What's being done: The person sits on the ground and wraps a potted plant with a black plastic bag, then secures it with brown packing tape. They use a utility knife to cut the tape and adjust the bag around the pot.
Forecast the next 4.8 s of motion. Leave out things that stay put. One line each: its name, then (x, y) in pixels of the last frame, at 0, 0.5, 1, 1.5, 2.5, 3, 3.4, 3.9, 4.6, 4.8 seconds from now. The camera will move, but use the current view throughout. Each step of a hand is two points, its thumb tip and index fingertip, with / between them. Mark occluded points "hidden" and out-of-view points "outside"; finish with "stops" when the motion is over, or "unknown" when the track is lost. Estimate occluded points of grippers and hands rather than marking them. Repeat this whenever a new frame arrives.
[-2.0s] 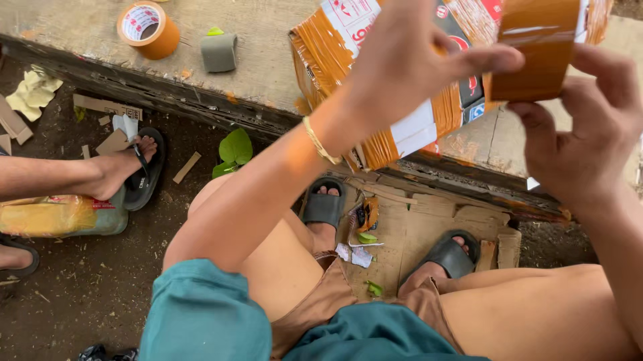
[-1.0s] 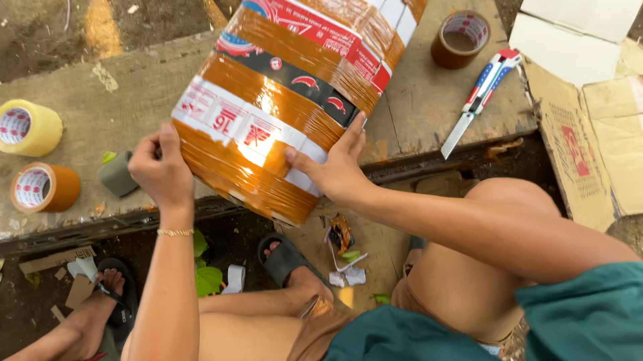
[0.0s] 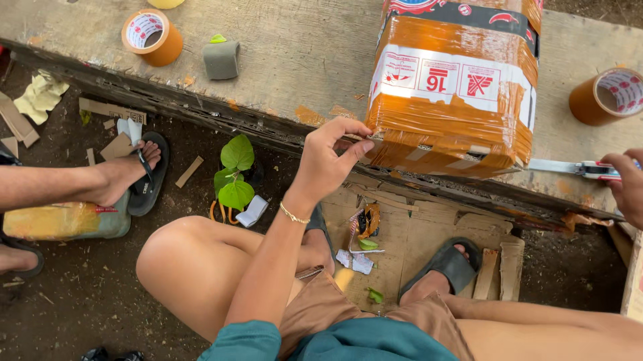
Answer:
tape-wrapped cardboard box: (454, 80) (448, 80) (447, 77) (449, 83) (447, 91) (453, 81) stops
flag-patterned utility knife: (593, 170) (634, 202) (403, 171) (390, 165) (368, 205) (404, 211) (381, 184) (373, 169) (384, 188) (385, 190)
left hand: (372, 145)/(367, 130) (371, 146)/(365, 133) (366, 142)/(367, 129) (363, 143)/(363, 137) (344, 142)/(343, 140) (368, 168)/(366, 155) (364, 163)/(364, 159) (363, 164)/(361, 161) (325, 135)/(325, 121) (335, 141)/(335, 128)
right hand: (607, 177)/(605, 162) (613, 154)/(626, 148) (391, 195)/(403, 179) (383, 191)/(398, 172) (362, 219)/(374, 214) (390, 218)/(406, 208) (379, 205)/(390, 181) (376, 204)/(380, 171) (383, 211)/(391, 196) (382, 209)/(390, 193)

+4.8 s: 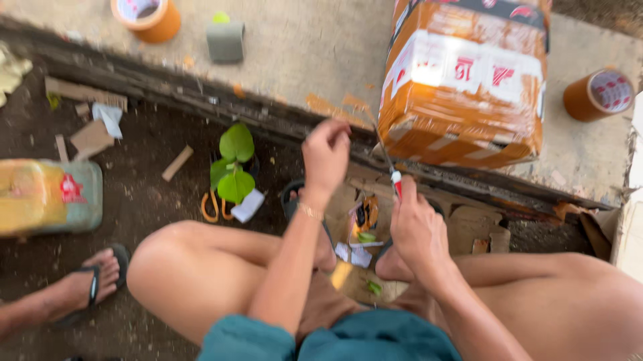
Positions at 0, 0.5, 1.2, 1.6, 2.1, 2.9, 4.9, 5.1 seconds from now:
tape-wrapped cardboard box: (466, 72) (466, 72) (475, 85) (483, 81) (446, 89) (376, 74) (415, 50) (414, 45)
flag-patterned utility knife: (396, 179) (387, 163) (391, 173) (404, 210) (513, 205) (436, 190) hidden hidden
left hand: (349, 129)/(348, 116) (373, 156)/(371, 150) (444, 118)/(402, 65) (388, 133)/(381, 101) (372, 157)/(367, 138) (364, 171)/(377, 174) (370, 49)/(329, 42) (368, 47)/(330, 38)
right hand: (397, 198)/(404, 182) (390, 185)/(399, 168) (391, 190)/(398, 179) (400, 218)/(409, 218) (489, 190)/(495, 182) (417, 186)/(414, 180) outside outside

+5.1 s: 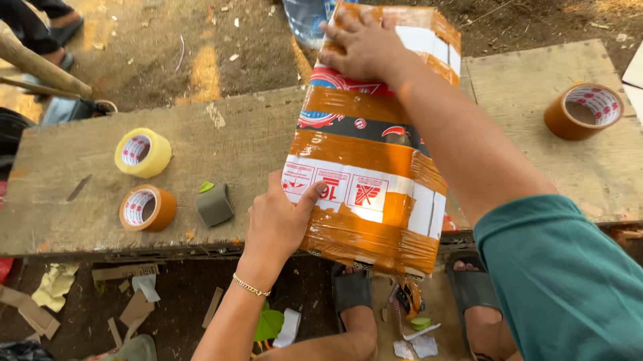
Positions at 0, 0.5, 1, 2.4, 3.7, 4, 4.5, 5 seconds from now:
tape-wrapped cardboard box: (372, 140) (371, 141) (378, 149) (351, 213) (351, 213) (351, 213) (351, 213) (365, 118)
left hand: (323, 182)/(291, 179) (319, 178)/(286, 184) (314, 172)/(295, 182) (299, 281)/(289, 270) (249, 309)/(164, 307) (260, 322)/(249, 316) (332, 280)/(278, 267) (336, 193)/(276, 176)
right hand: (321, 56)/(328, 19) (410, 49)/(435, 22) (435, 150)/(440, 125) outside (190, 329)/(172, 305) (193, 337)/(181, 314) unknown

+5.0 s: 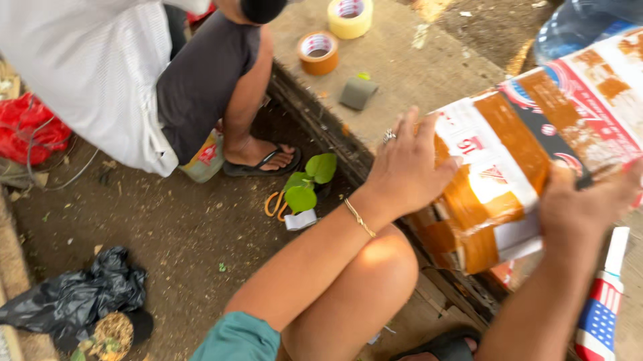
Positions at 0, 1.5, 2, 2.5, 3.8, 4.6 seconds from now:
tape-wrapped cardboard box: (537, 145) (491, 131) (437, 121) (404, 131) stops
left hand: (464, 162)/(435, 109) (421, 241)/(453, 188) (412, 304)/(411, 255) (368, 293)/(345, 246) (415, 318)/(399, 274) (317, 181)/(322, 189)
right hand: (563, 163)/(639, 156) (497, 192)/(562, 186) (489, 124)/(527, 99) (372, 212)/(358, 181) (380, 244)/(384, 222) (416, 267)/(410, 238)

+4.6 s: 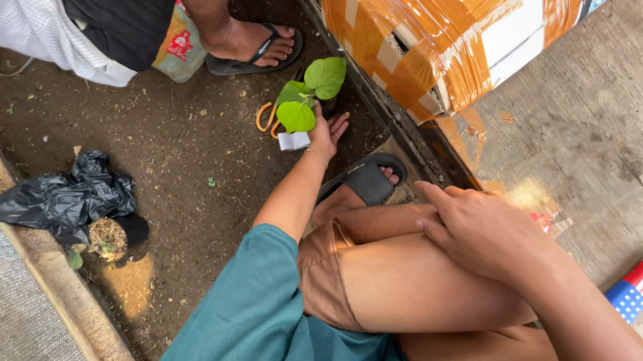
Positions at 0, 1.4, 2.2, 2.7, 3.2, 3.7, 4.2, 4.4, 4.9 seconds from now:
leafy plant in black pot: (313, 97) hidden hidden hidden outside outside outside outside outside
left hand: (316, 91)/(323, 100) (630, 84)/(617, 115) outside outside outside outside outside outside (547, 228)/outside
right hand: (422, 223)/(421, 184) (545, 147)/outside (620, 192)/outside outside outside outside outside outside outside

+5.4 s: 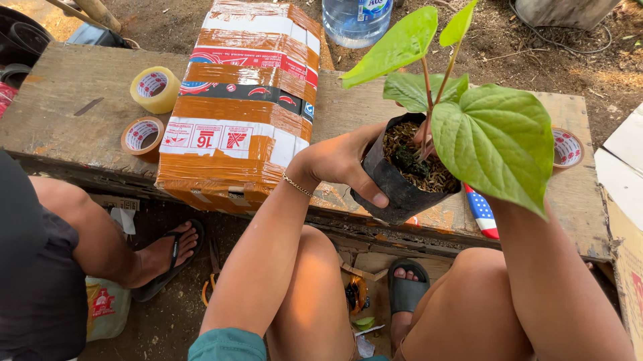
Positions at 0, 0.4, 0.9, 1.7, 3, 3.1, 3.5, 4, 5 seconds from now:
flag-patterned utility knife: (481, 211) (481, 211) (481, 211) (497, 195) (512, 207) stops
leafy plant in black pot: (414, 155) (410, 112) (333, 76) (414, 125) (455, 146) stops
left hand: (384, 203)/(417, 138) (398, 162)/(398, 91) (361, 93)/(337, 61) (437, 146)/(403, 116) outside outside outside outside unknown
right hand: (449, 114)/(441, 98) (486, 87)/(484, 73) (409, 225)/(392, 206) (485, 196)/(513, 189) (594, 198)/(635, 158) outside outside outside unknown

